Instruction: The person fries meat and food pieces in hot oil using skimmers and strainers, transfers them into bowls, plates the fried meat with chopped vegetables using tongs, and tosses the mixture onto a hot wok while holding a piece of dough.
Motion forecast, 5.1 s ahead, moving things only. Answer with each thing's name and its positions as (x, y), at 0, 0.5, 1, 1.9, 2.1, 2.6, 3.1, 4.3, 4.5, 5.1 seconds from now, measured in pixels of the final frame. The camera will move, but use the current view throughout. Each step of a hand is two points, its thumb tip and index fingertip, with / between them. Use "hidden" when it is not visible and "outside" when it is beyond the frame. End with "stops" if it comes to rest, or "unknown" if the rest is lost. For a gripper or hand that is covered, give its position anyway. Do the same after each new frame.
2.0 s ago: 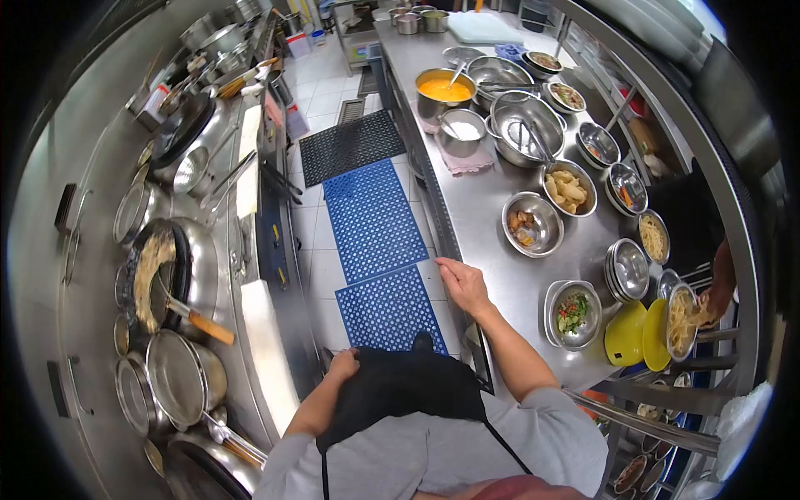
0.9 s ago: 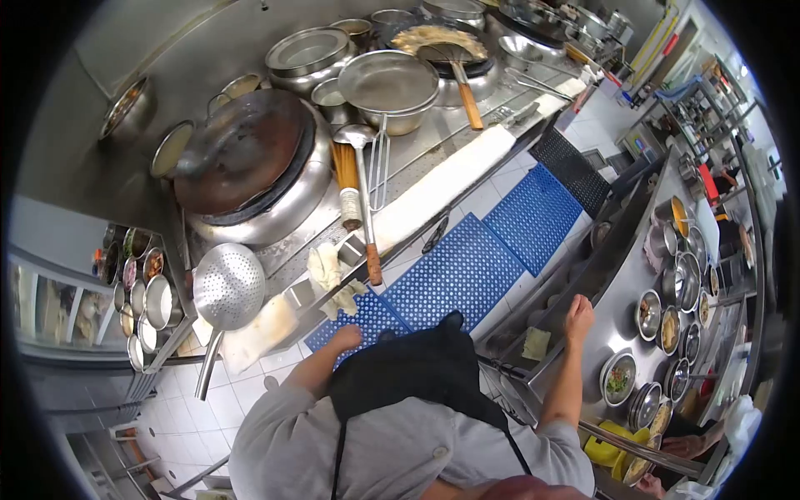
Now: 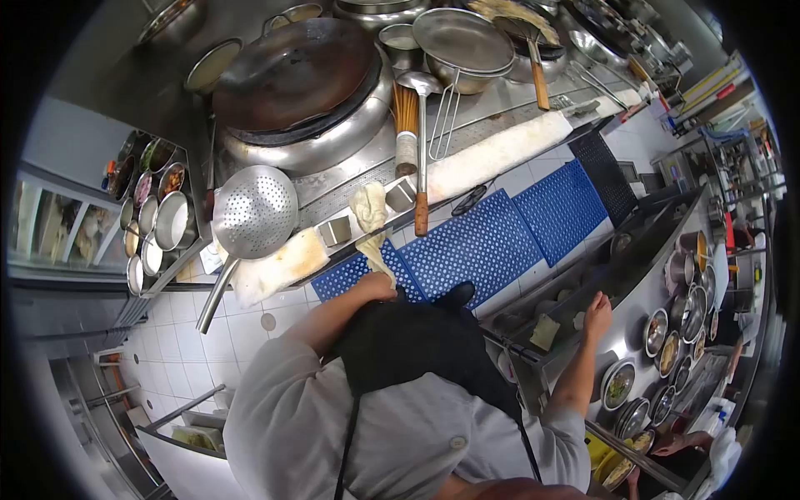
left hand: (396, 296)/(382, 291) (406, 301)/(399, 296) (411, 276)/(424, 288) (443, 301)/(444, 297) (516, 275)/(516, 275) (627, 285)/(630, 277) (646, 247)/(652, 268) (619, 277)/(614, 277) (620, 276)/(616, 279) (498, 272)/(495, 269)
right hand: (601, 292)/(599, 302) (604, 291)/(600, 302) (604, 294)/(600, 303) (603, 304)/(602, 302) (606, 304)/(604, 299) (602, 276)/(591, 277) (628, 279)/(617, 276) (588, 263)/(576, 271) (589, 264)/(577, 269) (623, 298)/(617, 294)

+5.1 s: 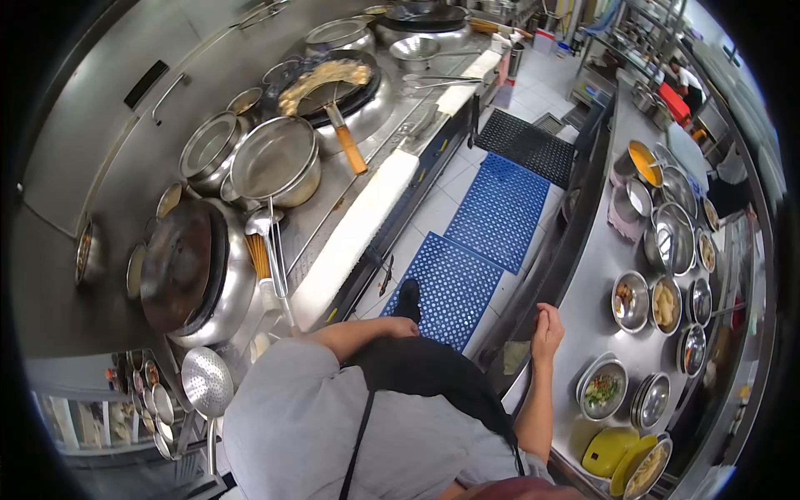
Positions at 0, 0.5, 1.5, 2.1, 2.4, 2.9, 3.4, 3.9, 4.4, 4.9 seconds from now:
left hand: (417, 342)/(417, 338) (399, 328)/(405, 327) (395, 320)/(393, 323) (396, 276)/(381, 296) (325, 229)/(327, 243) (276, 249)/(276, 245) (281, 245)/(274, 233) (295, 250)/(305, 243) (416, 317)/(419, 319) (378, 352)/(379, 354)
right hand: (546, 311)/(538, 310) (545, 308)/(534, 313) (539, 306)/(531, 312) (404, 233)/(406, 230) (358, 180)/(366, 154) (348, 155)/(342, 125) (334, 172)/(335, 140) (450, 247)/(458, 233) (528, 296)/(528, 305) (540, 318)/(540, 327)

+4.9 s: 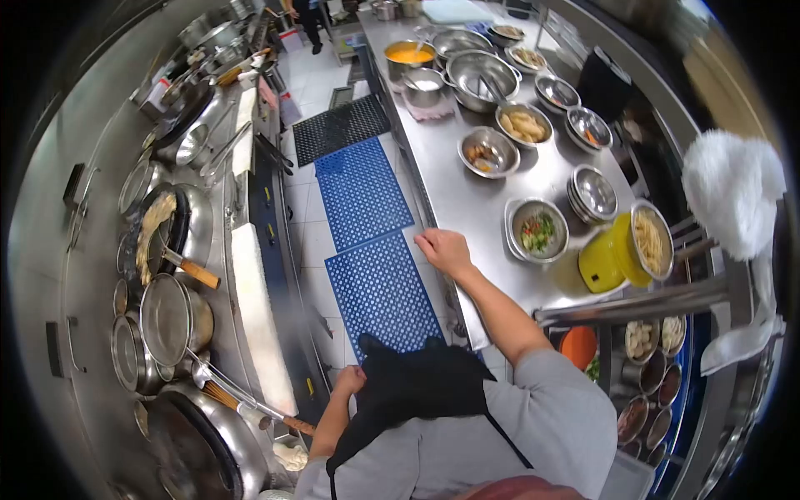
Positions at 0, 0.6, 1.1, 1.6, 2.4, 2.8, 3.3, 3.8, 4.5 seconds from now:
left hand: (361, 378)/(363, 378) (358, 391)/(360, 391) (361, 390)/(361, 385) (360, 388)/(363, 387) (361, 391)/(359, 391) (364, 389)/(362, 393) (364, 382)/(363, 382) (378, 375)/(378, 373) (362, 388)/(360, 383)

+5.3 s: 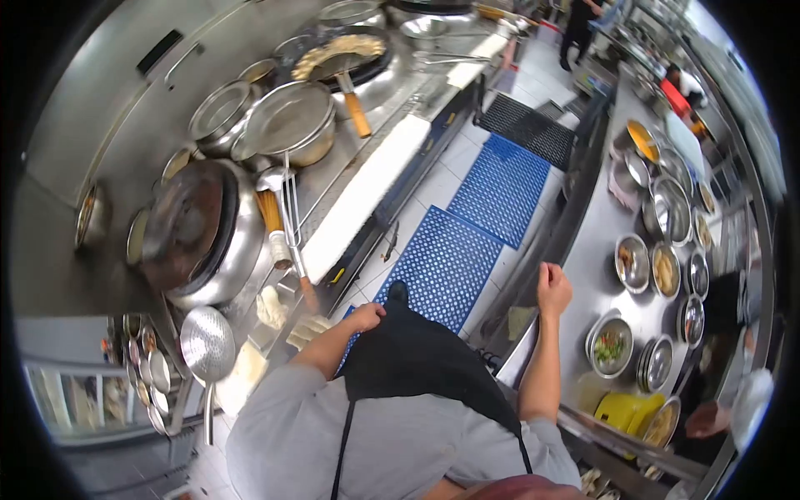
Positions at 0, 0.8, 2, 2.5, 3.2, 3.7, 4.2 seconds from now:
wire skimmer with wooden handle: (345, 84) (345, 84) (338, 68) (338, 72) (332, 83) (323, 85) (323, 85)
round mesh strainer with wire handle: (288, 122) (288, 122) (286, 127) (286, 128) (273, 132) (290, 124) (289, 123)
left hand: (377, 321)/(383, 316) (343, 231)/(347, 227) (285, 216)/(279, 203) (285, 213)/(283, 201) (273, 215)/(272, 204) (286, 214)/(285, 206) (282, 216)/(281, 206)
right hand: (545, 264)/(547, 268) (438, 218)/(440, 230) (349, 104)/(353, 80) (356, 107)/(358, 78) (337, 123)/(348, 102) (357, 121)/(359, 136) (398, 154)/(392, 165)

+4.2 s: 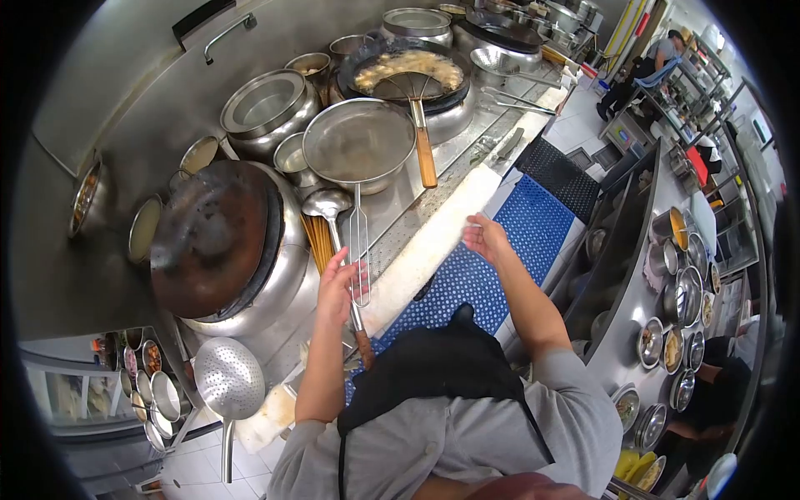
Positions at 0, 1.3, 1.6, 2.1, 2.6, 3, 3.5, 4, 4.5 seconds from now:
left hand: (353, 268)/(347, 251) (358, 270)/(347, 251) (391, 265)/(394, 240) (456, 387)/(461, 384) (395, 392)/(402, 378) (400, 392)/(406, 385) (439, 392)/(445, 385) (423, 387)/(424, 382) (400, 394)/(402, 387)
right hand: (478, 214)/(467, 221) (482, 249)/(478, 254) (553, 289)/(554, 287) (566, 352)/(571, 349) (571, 349)/(576, 348) (570, 348)/(574, 349) stops

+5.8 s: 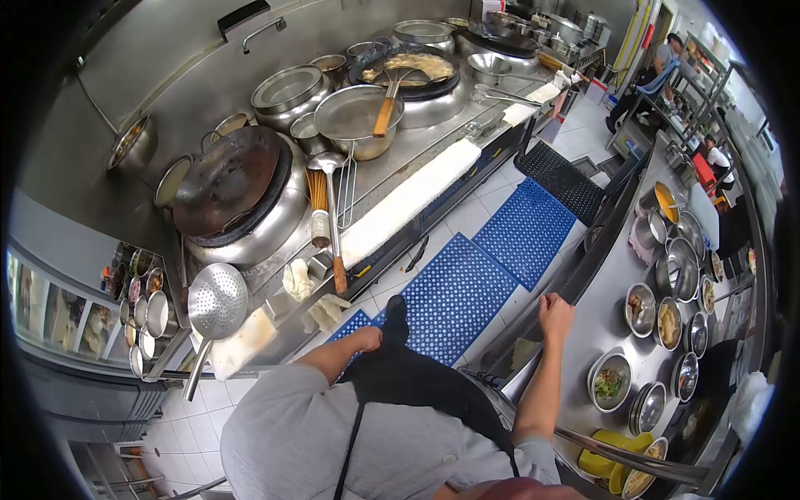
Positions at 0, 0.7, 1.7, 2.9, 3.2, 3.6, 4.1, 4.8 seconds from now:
left hand: (372, 345)/(379, 342) (373, 344)/(380, 342) (372, 344)/(373, 348) (375, 343)/(379, 341) (393, 333)/(400, 325) (395, 242)/(410, 231) (346, 199)/(333, 181) (345, 187)/(349, 182)
right hand: (544, 298)/(549, 300) (544, 297)/(548, 302) (542, 298)/(546, 300) (543, 298)/(547, 302) (542, 298)/(546, 303) (518, 284)/(522, 288) (407, 155)/(413, 157) (382, 112)/(394, 97)

